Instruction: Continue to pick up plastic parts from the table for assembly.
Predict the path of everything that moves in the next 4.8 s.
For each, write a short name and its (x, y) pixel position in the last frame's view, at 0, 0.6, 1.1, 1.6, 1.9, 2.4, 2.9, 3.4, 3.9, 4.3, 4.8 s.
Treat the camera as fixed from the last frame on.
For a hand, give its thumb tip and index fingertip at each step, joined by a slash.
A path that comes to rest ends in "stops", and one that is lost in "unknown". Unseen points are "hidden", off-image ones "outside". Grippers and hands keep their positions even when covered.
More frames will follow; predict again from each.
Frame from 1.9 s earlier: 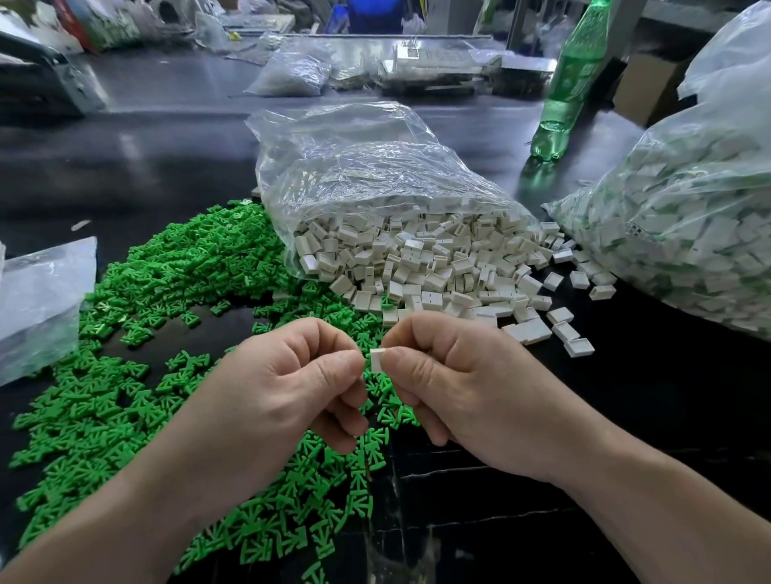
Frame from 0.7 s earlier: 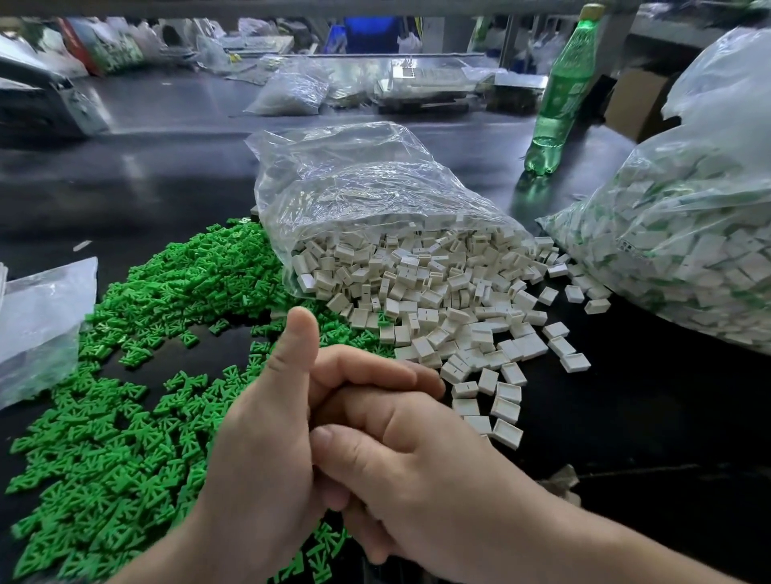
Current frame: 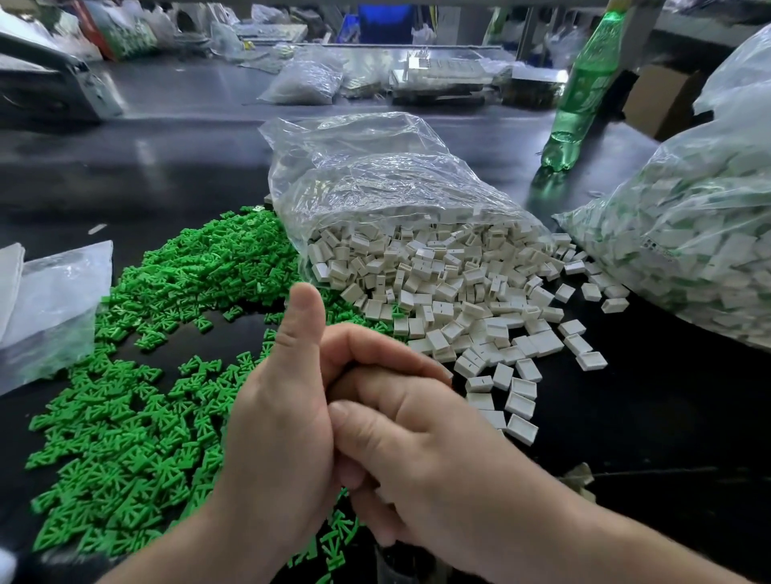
bunch of white and green plastic parts: hidden (456, 397) (517, 339) (485, 367) (450, 403) (450, 398) (462, 395) (471, 385) (464, 393) (456, 404) (459, 411)
white plastic housing: hidden hidden (436, 373) (365, 356) (404, 340) (405, 329) (408, 334) (417, 331) (412, 340) (401, 350) (399, 359)
green plastic clip: hidden hidden hidden hidden hidden hidden (385, 332) (376, 334) (385, 339) (386, 346) (390, 359)
left hand: (314, 293)/(408, 375) (390, 356)/(389, 349) (422, 425)/(446, 388) (385, 366)/(387, 346) (395, 353)/(413, 340) (394, 343)/(405, 322) (385, 349)/(394, 316) (370, 339)/(382, 327) (377, 342)/(383, 331) (378, 345)/(383, 336) (391, 344)/(406, 331)
right hand: (316, 410)/(312, 456) (412, 350)/(420, 371) (477, 289)/(477, 293) (436, 324)/(439, 322) (402, 339)/(378, 342) (402, 334)/(383, 349) (406, 348)/(415, 340) (417, 357)/(412, 325) (406, 365)/(394, 349) (392, 357)/(380, 359) (398, 359)/(385, 376)

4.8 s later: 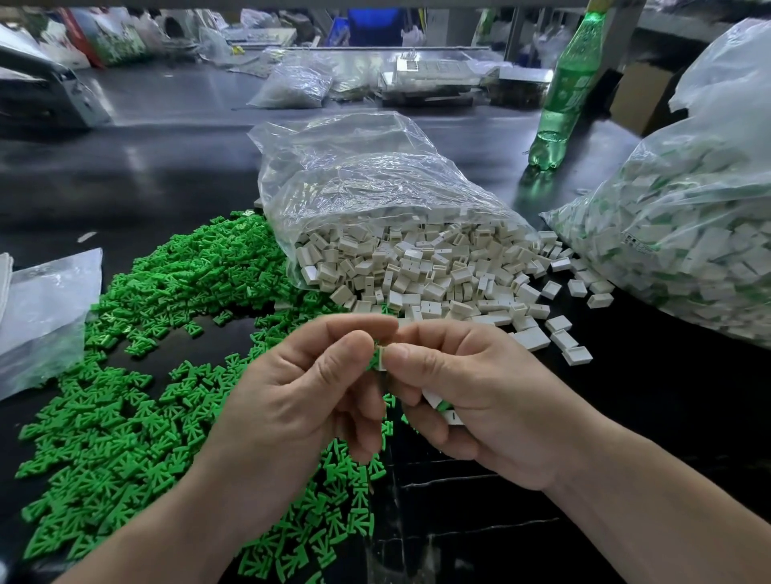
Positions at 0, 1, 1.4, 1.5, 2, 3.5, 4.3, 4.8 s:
bunch of white and green plastic parts: (443, 407) (436, 419) (433, 409) (440, 405) (467, 368) (441, 412) (471, 368) (450, 388)
white plastic housing: (384, 358) (373, 351) (369, 348) (376, 342) (442, 321) hidden hidden hidden
green plastic clip: (375, 358) (365, 351) (360, 348) (367, 341) (432, 320) hidden hidden hidden
white plastic housing: hidden hidden hidden hidden hidden hidden (418, 323) (396, 340)
left hand: (374, 343)/(391, 331) (371, 353)/(397, 344) (359, 338)/(392, 325) (365, 347)/(388, 318) (388, 361)/(381, 342) (393, 384)/(402, 354) (359, 393)/(352, 399) (360, 356)/(359, 328)
right hand: (383, 358)/(372, 375) (373, 363)/(354, 380) (367, 347)/(386, 394) (373, 337)/(384, 382) (427, 326)/(438, 337) (381, 359)/(382, 378) (420, 322)/(425, 328) (395, 341)/(386, 347)

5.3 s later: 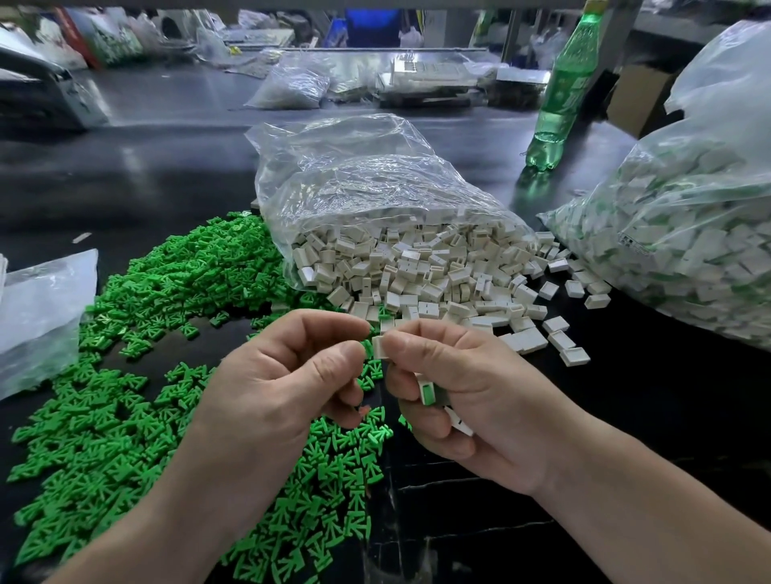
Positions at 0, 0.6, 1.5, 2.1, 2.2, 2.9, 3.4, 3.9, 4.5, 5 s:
bunch of white and green plastic parts: (440, 403) (444, 411) (431, 418) (430, 421) (429, 422) (441, 409) (502, 326) (491, 338) (449, 413) (472, 374)
white plastic housing: (379, 347) (381, 357) (363, 354) (371, 353) (372, 353) (380, 351) hidden hidden hidden hidden
white plastic housing: hidden hidden hidden hidden hidden hidden hidden hidden (383, 346) (424, 307)
left hand: (355, 358)/(366, 335) (372, 353)/(399, 331) (352, 346)/(381, 327) (374, 363)/(384, 338) (376, 362)/(383, 340) (376, 368)/(368, 339) (442, 448)/(469, 392) (411, 433)/(429, 419) (408, 377)/(380, 304) (386, 430)/(371, 406)
right hand: (382, 346)/(387, 362) (384, 354)/(351, 364) (368, 352)/(352, 378) (367, 355)/(347, 381) (365, 353)/(348, 382) (379, 350)/(392, 377) (473, 273)/(463, 272) (452, 290)/(454, 295) (380, 358)/(388, 374) (419, 327)/(420, 318)

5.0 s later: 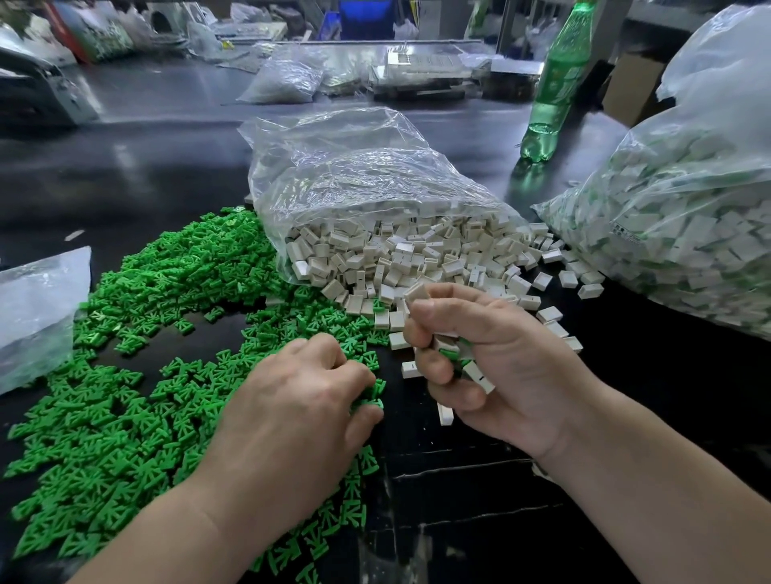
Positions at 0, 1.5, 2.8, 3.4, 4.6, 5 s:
bunch of white and green plastic parts: (464, 362) (429, 402) (423, 401) (420, 407) hidden (430, 402)
white plastic housing: (416, 297) (369, 347) (367, 349) (370, 351) hidden (373, 345)
left hand: (381, 421)/(366, 397) (339, 336)/(346, 341) (350, 348)/(357, 365) (360, 355)/(362, 372) (309, 299)/(368, 375) (368, 362)/(376, 328)
right hand: (411, 317)/(413, 309) (367, 349)/(373, 368) (368, 347)/(376, 375) (362, 354)/(373, 383) (307, 409)/(285, 417) (367, 347)/(370, 362)

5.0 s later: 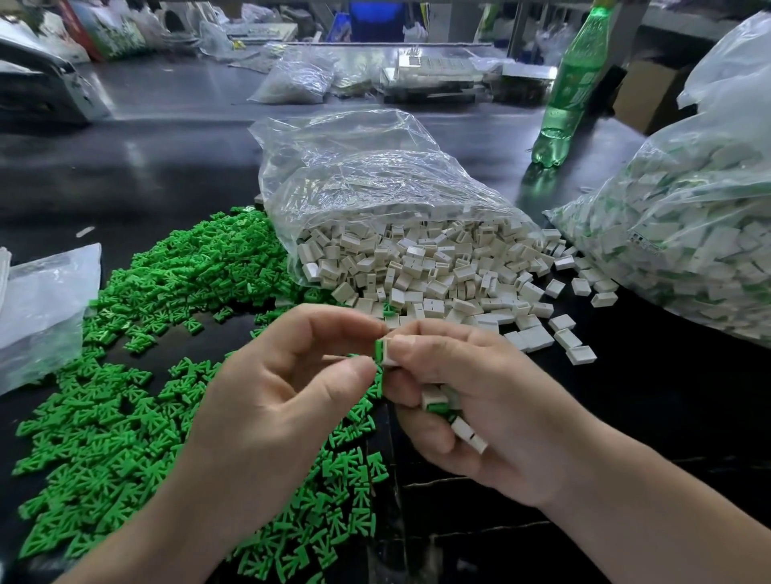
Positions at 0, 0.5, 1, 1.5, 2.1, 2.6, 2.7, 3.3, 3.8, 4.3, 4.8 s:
bunch of white and green plastic parts: (447, 412) (444, 402) (497, 331) (502, 330) (493, 340) (484, 354) (482, 359) (431, 364) (474, 357) (475, 359) (471, 366)
green plastic clip: (378, 352) (395, 358) hidden hidden hidden hidden hidden hidden hidden hidden hidden
white plastic housing: hidden hidden (426, 375) (437, 406) (412, 414) (389, 422) (386, 396) (409, 353) (429, 316) (428, 316) (425, 324)
right hand: (383, 354)/(386, 370) (389, 343)/(389, 373) (460, 294)/(459, 292) (462, 294)/(463, 295) (450, 304)/(451, 302) (436, 307)/(435, 320) (430, 314)/(436, 324) (371, 371)/(360, 322) (438, 320)/(417, 303) (441, 329)/(421, 305) (438, 342)/(416, 314)

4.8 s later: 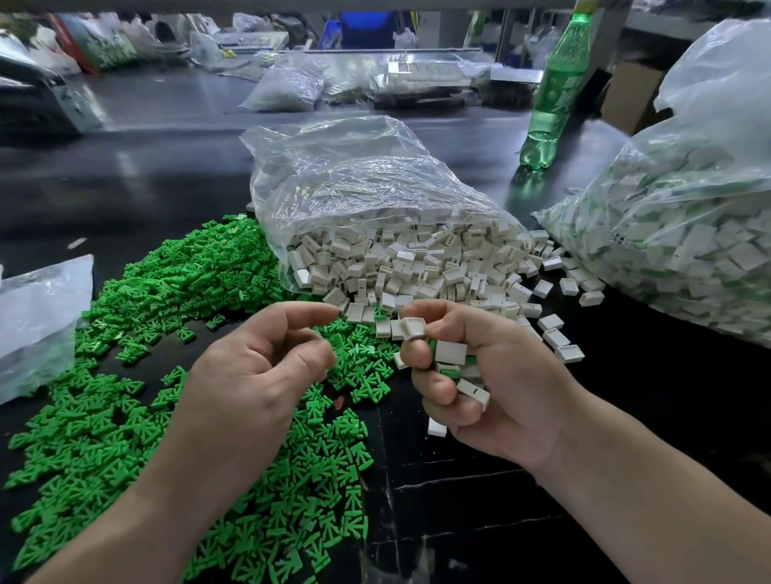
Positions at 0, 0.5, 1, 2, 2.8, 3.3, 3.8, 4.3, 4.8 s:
bunch of white and green plastic parts: (458, 367) (444, 380) (427, 398) (426, 404) (430, 418) (419, 415) (370, 457) (413, 413) (429, 395)
white plastic housing: (412, 328) (396, 342) (381, 355) (377, 358) (375, 370) (366, 371) (375, 357) (384, 343) (393, 328)
green plastic clip: hidden (352, 339) (367, 354) hidden (362, 370) hidden hidden hidden hidden
left hand: (330, 345)/(342, 317) (370, 370)/(351, 335) (350, 354)/(356, 340) (367, 364)/(368, 351) (360, 358)/(391, 349) (370, 357)/(385, 352) (317, 317)/(405, 388) (353, 340)/(375, 328) (391, 370)/(389, 335)
right hand: (425, 344)/(403, 318) (395, 349)/(392, 338) (377, 355)/(377, 358) (378, 356)/(369, 362) (377, 371)/(355, 383) (362, 364)/(362, 384) (305, 425)/(303, 458) (346, 368)/(357, 388) (374, 341)/(362, 355)

